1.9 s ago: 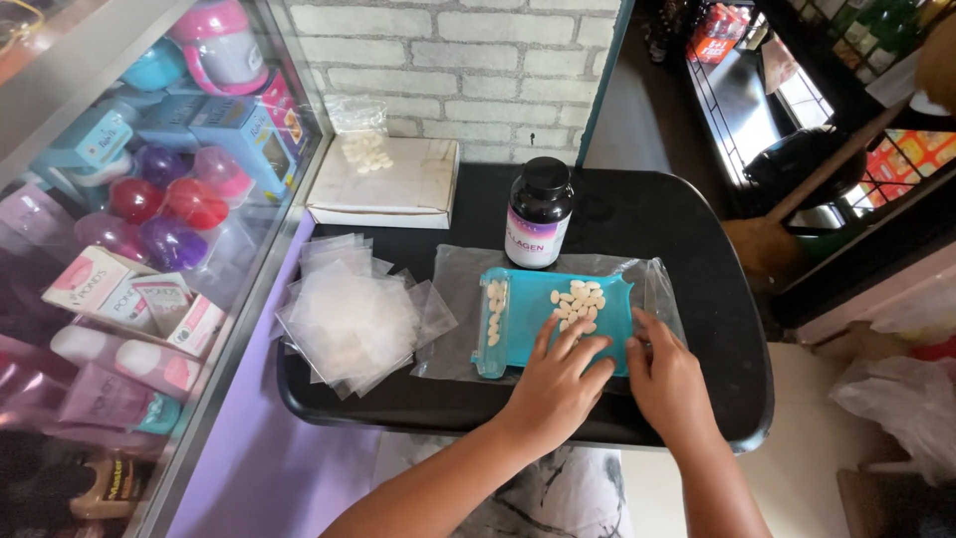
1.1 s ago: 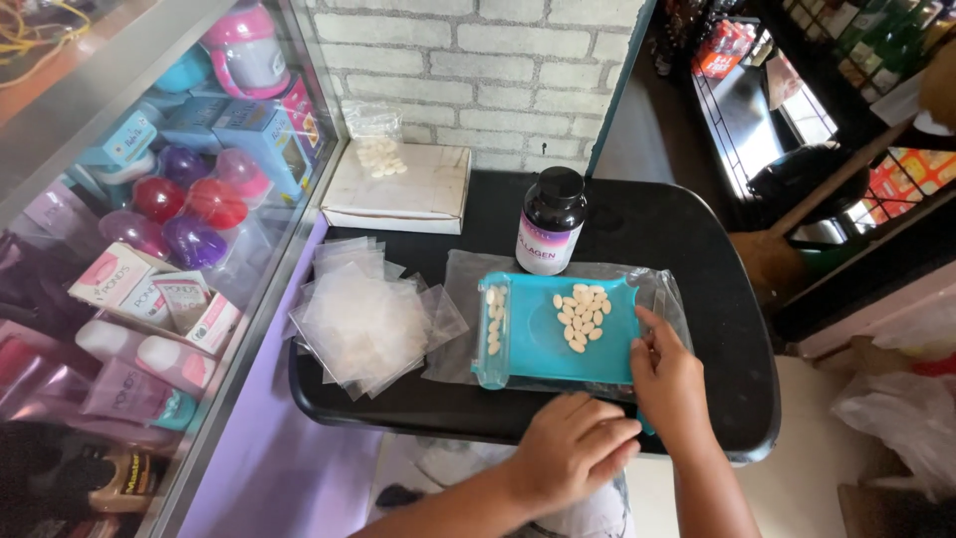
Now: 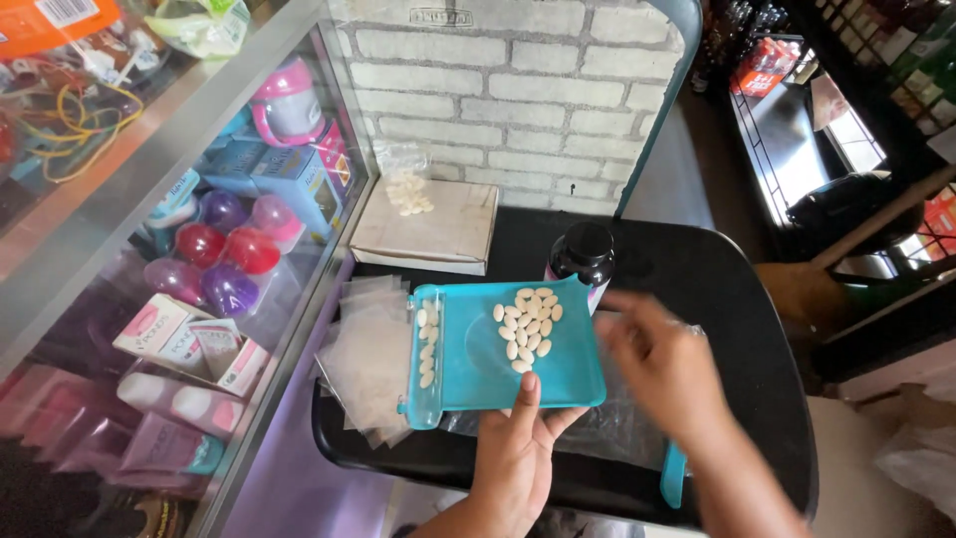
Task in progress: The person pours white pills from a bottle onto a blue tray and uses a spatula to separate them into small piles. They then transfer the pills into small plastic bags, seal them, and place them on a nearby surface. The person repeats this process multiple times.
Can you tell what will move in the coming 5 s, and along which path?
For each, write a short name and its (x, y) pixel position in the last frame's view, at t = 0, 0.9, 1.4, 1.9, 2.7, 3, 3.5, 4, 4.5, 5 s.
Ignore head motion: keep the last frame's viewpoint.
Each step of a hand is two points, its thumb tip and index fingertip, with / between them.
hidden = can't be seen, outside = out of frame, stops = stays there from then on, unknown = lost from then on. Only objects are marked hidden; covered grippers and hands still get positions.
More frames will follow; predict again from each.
blue pill counting tray: (505, 348) (498, 340) (499, 374) (530, 392) (561, 389) (560, 386) (553, 391) stops
black bottle cap: (592, 241) (585, 243) (587, 248) (587, 248) (587, 248) (587, 248) (587, 248) (579, 247) (576, 252) (582, 244)
dark collagen pill bottle: (581, 271) (579, 275) (575, 286) stops
left hand: (530, 374)/(533, 339) (522, 357)/(524, 333) (521, 399)/(527, 373) (555, 418)/(561, 394) (542, 463)/(536, 417) (522, 438)/(522, 416) (567, 367)/(535, 291) (596, 294)/(568, 235) stops
right hand: (605, 333)/(604, 302) (560, 261)/(598, 236) (591, 277)/(618, 279) (606, 381)/(612, 350) (634, 386)/(643, 358) (629, 386)/(641, 357) (625, 314)/(647, 266) (557, 247)/(607, 242) (577, 268)/(575, 232) (568, 264)/(575, 213)

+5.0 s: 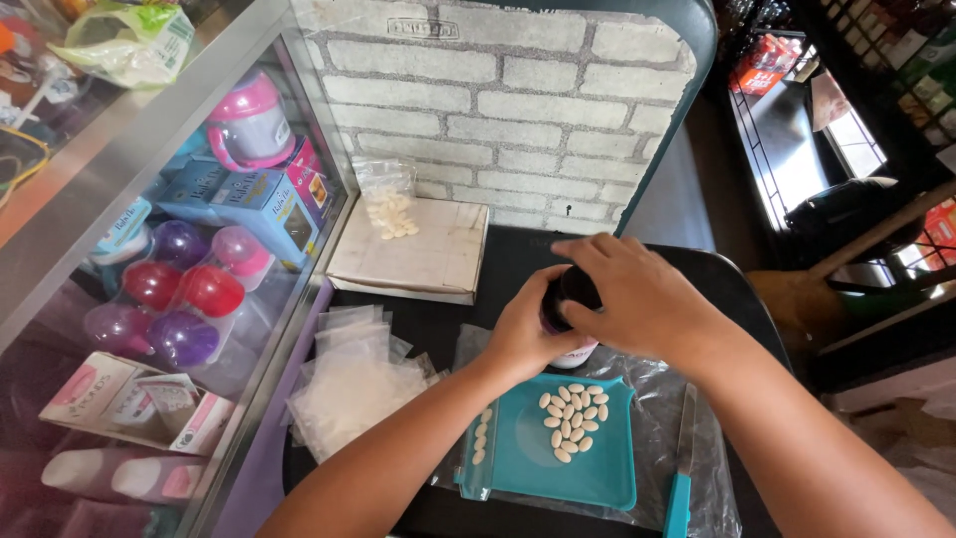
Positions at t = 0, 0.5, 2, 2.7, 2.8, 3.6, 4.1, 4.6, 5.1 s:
blue pill counting tray: (548, 439) (548, 439) (548, 439) (550, 443) (551, 441) (575, 431) (597, 429) (590, 415) (590, 425)
black bottle cap: (580, 285) (583, 276) (406, 429) (418, 428) stops
left hand: (590, 340)/(568, 270) (596, 335)/(568, 264) (401, 464)/(379, 414) (524, 501)/(499, 445) (527, 505)/(503, 446) outside outside (530, 494)/(514, 455) (519, 459)/(504, 404)
right hand: (564, 310)/(571, 250) (586, 305)/(569, 259) (414, 467)/(397, 406) (638, 447)/(641, 424) (638, 448)/(642, 422) (669, 463)/(681, 415) (710, 468)/(720, 417) (692, 451)/(699, 403) (675, 444)/(686, 400)

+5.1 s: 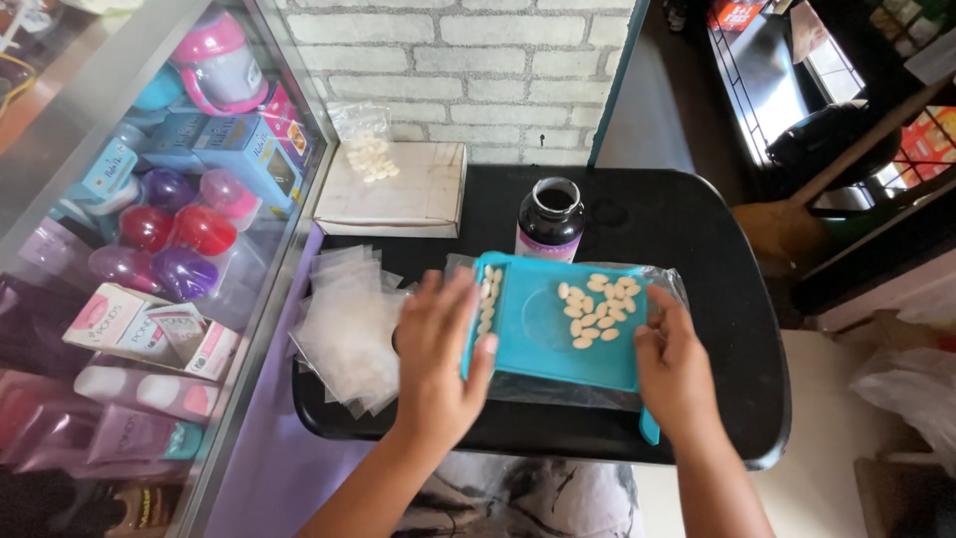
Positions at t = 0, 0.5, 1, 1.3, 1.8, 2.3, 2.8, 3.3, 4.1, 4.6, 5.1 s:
blue pill counting tray: (562, 320) (529, 340) (550, 342) (535, 339) (527, 338) (536, 339) (536, 337) (547, 348) (544, 337) (514, 269) (501, 266)
left hand: (490, 335)/(472, 286) (506, 381)/(502, 351) (504, 392)/(499, 356) (483, 381)/(472, 339) (466, 405)/(442, 339) (479, 402)/(473, 358) (516, 426)/(520, 387) (526, 410)/(540, 383) (522, 434)/(509, 371) (484, 264)/(446, 180) (468, 247)/(455, 184)
right hand: (640, 331)/(649, 293) (603, 347)/(612, 312) (626, 345)/(635, 306) (560, 330)/(556, 296) (433, 313)/(433, 301) (449, 302)/(454, 283) (494, 321)/(491, 294) (563, 288)/(562, 287) (568, 276)/(566, 274) (538, 199)/(537, 203) (547, 169)/(533, 160)

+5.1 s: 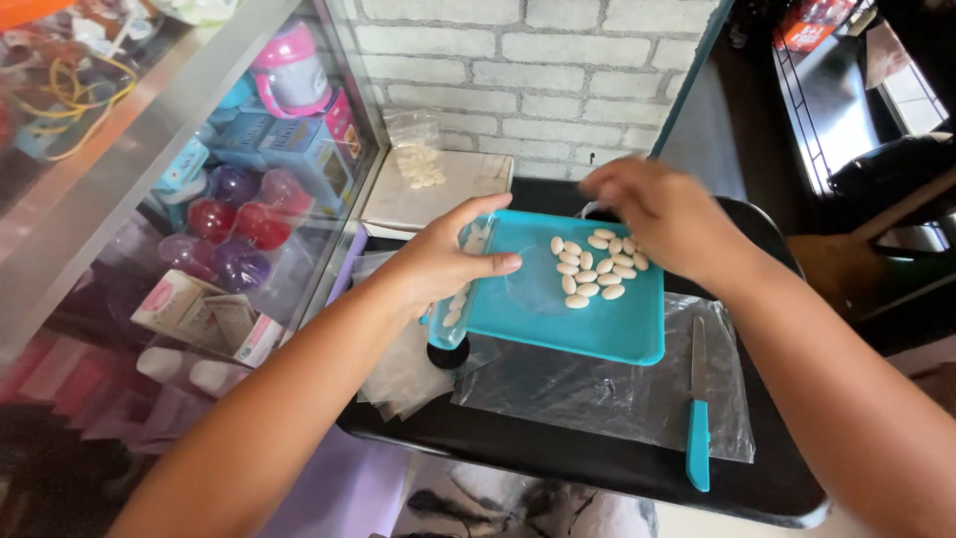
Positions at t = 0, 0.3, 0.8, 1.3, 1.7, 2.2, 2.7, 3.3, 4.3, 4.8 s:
blue pill counting tray: (550, 285) (592, 374) (603, 423) (599, 421) (589, 394) (515, 286) (505, 260) (498, 260) (495, 273) (495, 274)
teal-handled spatula: (698, 403) (698, 403) (698, 403) (702, 405) (767, 335) (589, 203) (595, 168) (609, 177) (620, 241) (624, 257)
left hand: (520, 265)/(511, 200) (561, 344)/(561, 269) (580, 403)/(577, 339) (576, 399)/(575, 334) (557, 368)/(555, 301) (478, 268)/(464, 213) (466, 242)/(451, 191) (457, 242)/(441, 191) (458, 255)/(443, 207) (458, 257)/(442, 205)
right hand: (609, 194)/(595, 184) (732, 294)/(725, 292) (713, 390)/(715, 382) (689, 423)/(718, 388) (767, 380)/(786, 342) (625, 249)/(610, 193) (628, 188)/(676, 158) (647, 180)/(693, 162) (637, 255)/(695, 241) (649, 277)/(712, 260)

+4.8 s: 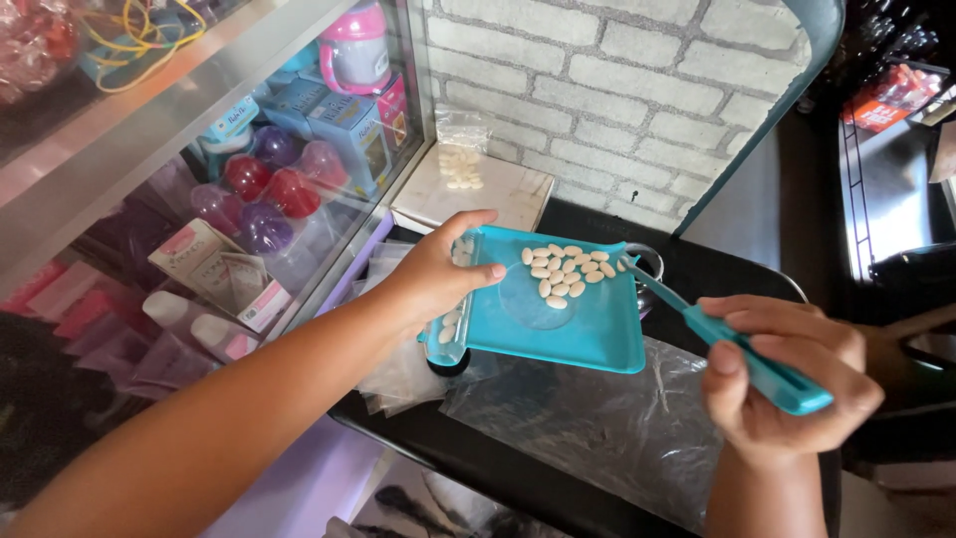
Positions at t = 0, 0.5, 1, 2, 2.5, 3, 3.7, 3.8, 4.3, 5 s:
teal-handled spatula: (699, 320) (674, 309) (694, 342) (658, 332) (691, 324) (673, 367) (685, 333) (695, 335) (643, 370) (680, 332)
right hand: (719, 346)/(795, 343) (671, 326)/(713, 328) (716, 387)/(770, 393) (666, 348)/(692, 341) (708, 341)/(729, 343) (676, 403)/(707, 397) (685, 353)/(714, 354) (695, 353)/(726, 353) (633, 366)/(656, 359) (693, 359)/(711, 349)

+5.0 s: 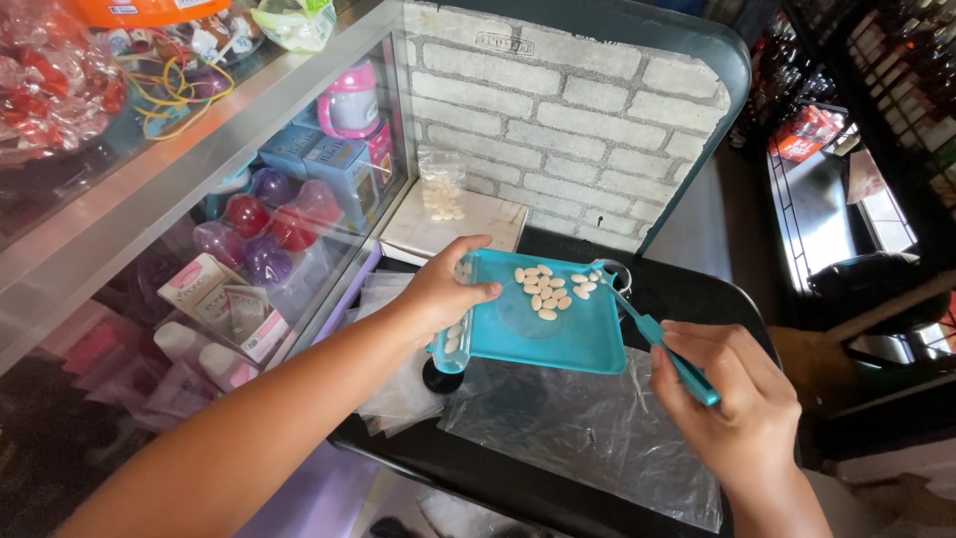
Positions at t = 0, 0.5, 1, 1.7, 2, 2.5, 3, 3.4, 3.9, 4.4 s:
teal-handled spatula: (647, 326) (659, 323) (648, 349) (651, 338) (652, 323) (628, 347) (645, 327) (634, 372) (646, 338) (646, 330)
right hand: (660, 350)/(673, 339) (670, 344)/(687, 336) (660, 375)/(679, 365) (660, 359)/(677, 354) (659, 342)/(675, 339) (630, 364)/(648, 361) (647, 349)/(664, 345) (638, 404)/(660, 392) (651, 360)/(668, 354) (656, 352)/(678, 343)

